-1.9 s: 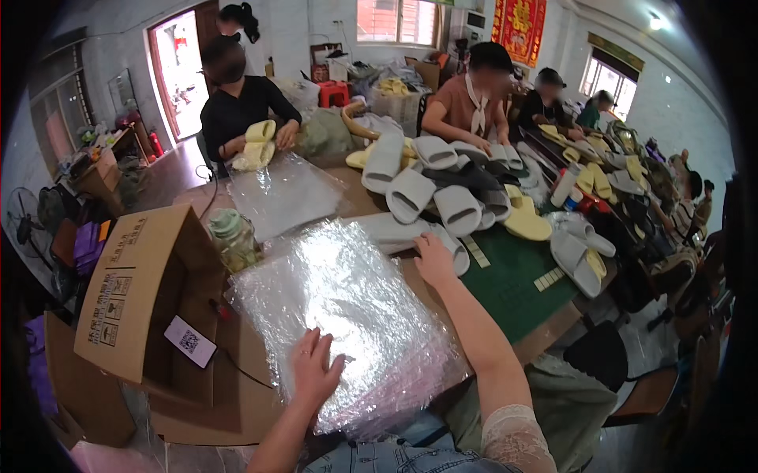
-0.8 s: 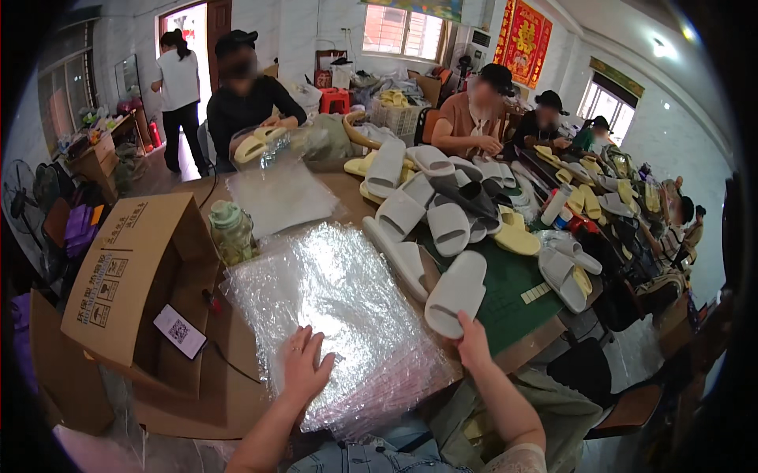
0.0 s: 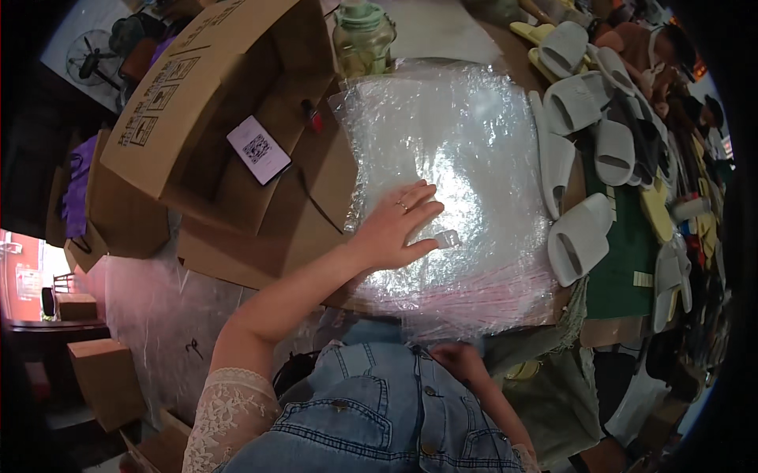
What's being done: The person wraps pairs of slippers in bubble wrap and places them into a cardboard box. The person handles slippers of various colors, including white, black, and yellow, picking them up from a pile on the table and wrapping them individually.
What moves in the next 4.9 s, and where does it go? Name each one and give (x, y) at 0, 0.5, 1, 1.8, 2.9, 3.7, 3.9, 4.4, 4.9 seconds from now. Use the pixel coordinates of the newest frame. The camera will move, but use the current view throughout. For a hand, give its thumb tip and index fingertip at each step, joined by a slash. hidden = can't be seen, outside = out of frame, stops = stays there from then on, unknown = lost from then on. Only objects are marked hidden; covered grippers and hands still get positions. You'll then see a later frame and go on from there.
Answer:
white slipper: (580, 239) (580, 239) (580, 239) (580, 239) (590, 232) (578, 238) (602, 278) (585, 216) (552, 198)
white slipper: (552, 156) (552, 156) (552, 156) (552, 156) (552, 156) (550, 183) (588, 204) (551, 178) (493, 165)
left hand: (432, 244)/(439, 209) (425, 240)/(437, 208) (425, 241)/(437, 209) (423, 242)/(433, 210) (427, 222)/(441, 198) (418, 226)/(434, 203) stops
right hand: (433, 357)/(434, 352) (357, 345)/(346, 345) (360, 343)/(350, 344) (394, 348)/(391, 344) (594, 226)/(601, 195) (565, 202)/(568, 183) (602, 226)/(598, 215) (585, 186)/(568, 176) (524, 188)/(538, 198)

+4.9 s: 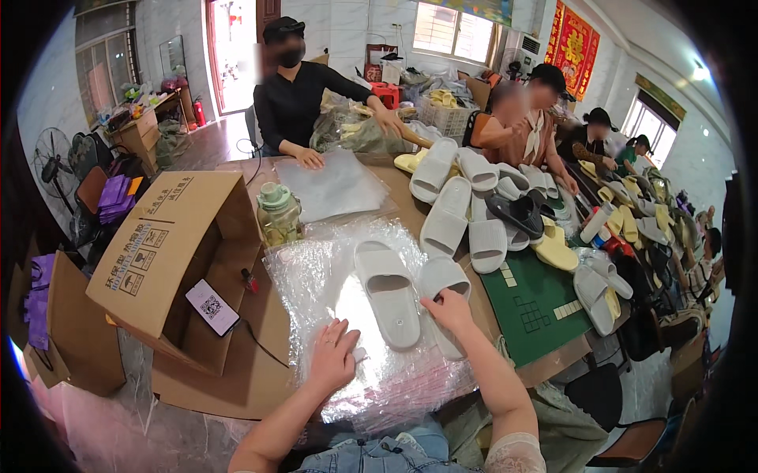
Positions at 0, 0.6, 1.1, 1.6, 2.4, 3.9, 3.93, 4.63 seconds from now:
white slipper: (447, 298) (355, 304) (341, 322) (322, 310) (321, 312) (436, 414) (432, 417) (399, 387)
white slipper: (387, 293) (387, 293) (387, 293) (387, 293) (371, 287) (482, 373) (478, 374) (437, 342)
clear plastic wrap bag: (355, 310) (355, 310) (355, 310) (355, 310) (355, 310) (365, 311) (366, 311) (375, 315)
left hand: (347, 354)/(356, 334) (345, 352)/(349, 333) (366, 355)/(360, 335) (362, 346)/(362, 327) (373, 355)/(360, 325) (370, 358)/(372, 351) (371, 357)/(373, 350) (393, 377)/(401, 366)
right hand: (421, 300)/(437, 302) (351, 361)/(342, 339) (363, 359)/(378, 334) (337, 356)/(348, 317) (330, 299)/(353, 296) (460, 401)/(463, 384) (457, 405)/(458, 388) (417, 370)/(428, 372)

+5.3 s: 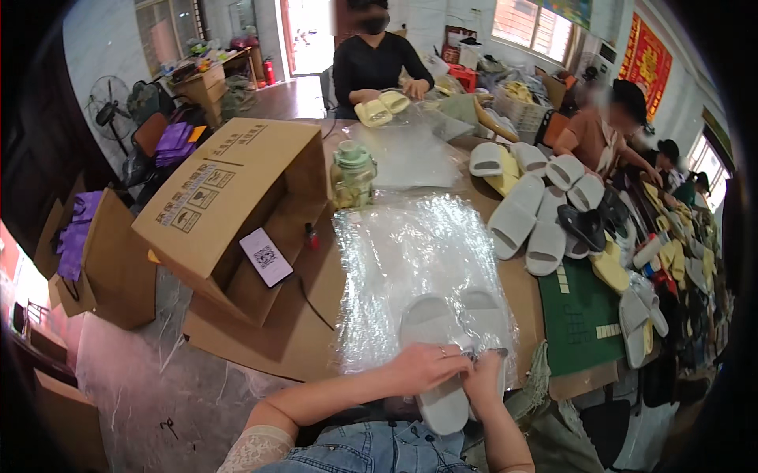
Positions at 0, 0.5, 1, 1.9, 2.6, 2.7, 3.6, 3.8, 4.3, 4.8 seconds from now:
white slipper: (434, 349) (422, 327) (416, 329) (430, 309) (438, 303) (433, 300) (421, 306) (437, 315) (541, 445) hidden
white slipper: (484, 329) (477, 313) (473, 320) (486, 303) (491, 309) (486, 304) (470, 296) (485, 305) (567, 438) hidden
clear plastic wrap bag: (420, 290) (419, 292) (420, 294) (432, 301) (451, 310) (452, 312) (439, 308) (451, 318) (547, 444) hidden
left hand: (452, 372)/(468, 363) (446, 385)/(454, 383) (448, 382)/(459, 369) (456, 393)/(477, 379) (384, 379)/(415, 368) (386, 381)/(415, 374) (396, 328)/(400, 302) (396, 329)/(396, 303) (386, 332)/(381, 297) (386, 337)/(383, 304)
right hand: (455, 362)/(461, 361) (442, 342)/(451, 344) (430, 346)/(440, 351) (452, 322)/(459, 332) (463, 309)/(467, 322) (452, 308)/(460, 316) (440, 300)/(457, 308) (456, 315)/(463, 321) (548, 451)/(547, 449) (559, 399)/(565, 397)

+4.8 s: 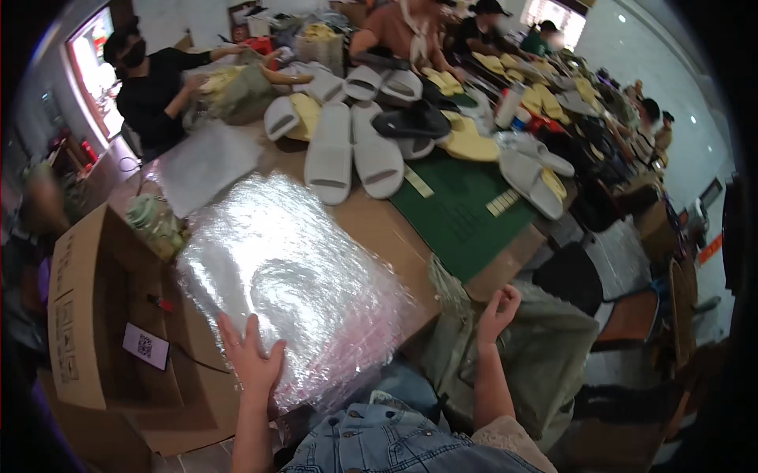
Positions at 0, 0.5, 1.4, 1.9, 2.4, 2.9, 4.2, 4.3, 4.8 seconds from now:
white slipper: (329, 151) (329, 151) (375, 164) (399, 175) (323, 224) (312, 247) (439, 285) (431, 288) (373, 256)
white slipper: (377, 154) (380, 140) (399, 224) (419, 227) (315, 274) (300, 299) (414, 335) (408, 341) (338, 312)
clear plastic wrap bag: (293, 284) (293, 284) (293, 284) (293, 284) (293, 284) (293, 284) (288, 282) (286, 279) (262, 239)
left hand: (279, 345)/(254, 319) (290, 342)/(265, 319) (287, 336)/(266, 317) (286, 336)/(265, 317) (283, 337)/(265, 313) (285, 336)/(266, 315) (282, 306)/(289, 299) (272, 302)/(279, 294) (278, 320)/(281, 317)
right hand: (497, 295)/(502, 289) (356, 172)/(354, 140) (393, 186)/(396, 177) (414, 193)/(421, 183) (353, 241)/(342, 230) (302, 281)/(318, 269) (432, 323)/(436, 298) (428, 327)/(430, 301) (367, 301)/(370, 279)

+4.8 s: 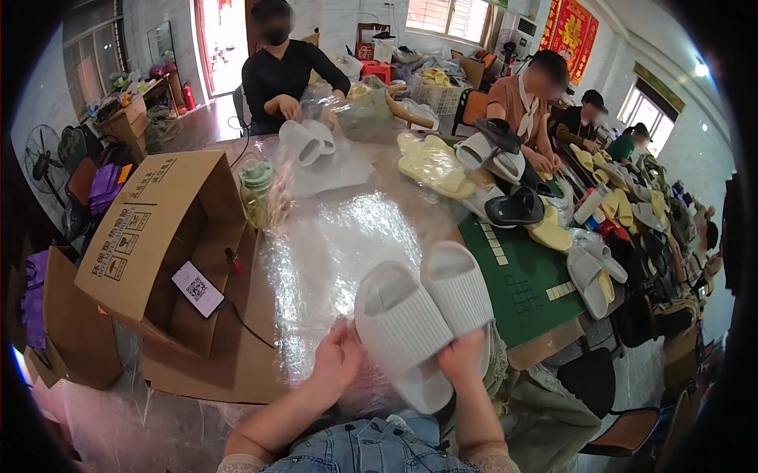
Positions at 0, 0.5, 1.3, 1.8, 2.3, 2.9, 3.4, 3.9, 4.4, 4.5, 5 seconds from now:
white slipper: (458, 296) (449, 286) (475, 320) (436, 253) (461, 270) (455, 336) (426, 320) (409, 282) (409, 295) (409, 295) (402, 278)
white slipper: (403, 333) (404, 323) (430, 367) (387, 286) (432, 311) (422, 382) (388, 360) (357, 294) (361, 307) stops
clear plastic wrap bag: (349, 248) (336, 265) (354, 284) (350, 288) (345, 296) (354, 289) (361, 295) (366, 299) stops
left hand: (341, 322)/(346, 320) (353, 375)/(361, 346) (358, 347)/(369, 300) (366, 346)/(367, 303) (363, 319)/(367, 312) (377, 312)/(383, 303) (410, 354)/(422, 338) (402, 381)/(421, 363) (355, 334)/(351, 305) (353, 326)/(351, 299) (353, 325)/(354, 300)
right hand: (432, 332)/(441, 315) (429, 314)/(438, 315) (456, 362)/(463, 339) (411, 273)/(418, 270) (446, 302)/(449, 287) (444, 372)/(439, 353) (409, 352)/(416, 349) (376, 299)/(390, 301) (398, 405)/(391, 387) (406, 360)/(410, 354) (376, 293)/(389, 297)

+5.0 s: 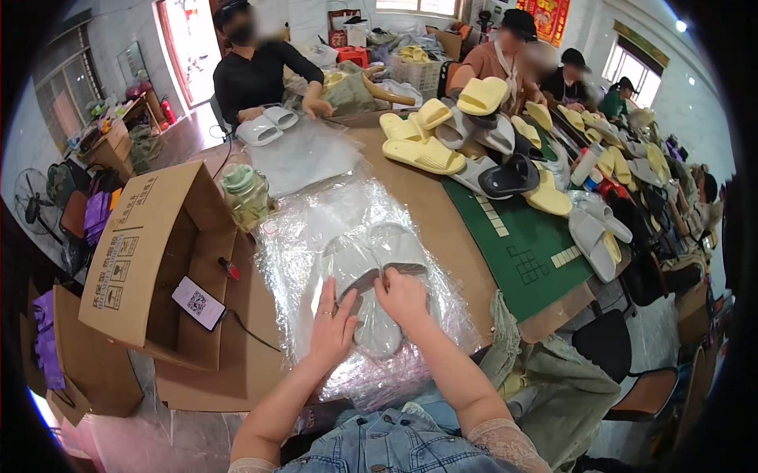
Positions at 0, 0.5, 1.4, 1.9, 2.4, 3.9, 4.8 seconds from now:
white slipper: (400, 263) (519, 314) hidden hidden hidden hidden hidden
white slipper: (359, 292) (477, 331) hidden hidden hidden hidden hidden
clear plastic wrap bag: (370, 287) (493, 323) hidden hidden hidden hidden hidden
black slipper: (508, 177) (508, 177) (508, 177) (508, 177) (508, 177) (517, 250) (526, 251)
black slipper: hidden hidden hidden hidden (475, 262) (516, 306) (513, 281)
right hand: (376, 281)/(389, 284) (506, 343)/(506, 350) (517, 261)/(522, 248) (481, 219)/(487, 208) (456, 284)/(455, 264) (533, 257)/(530, 266) (535, 260)/(535, 248)

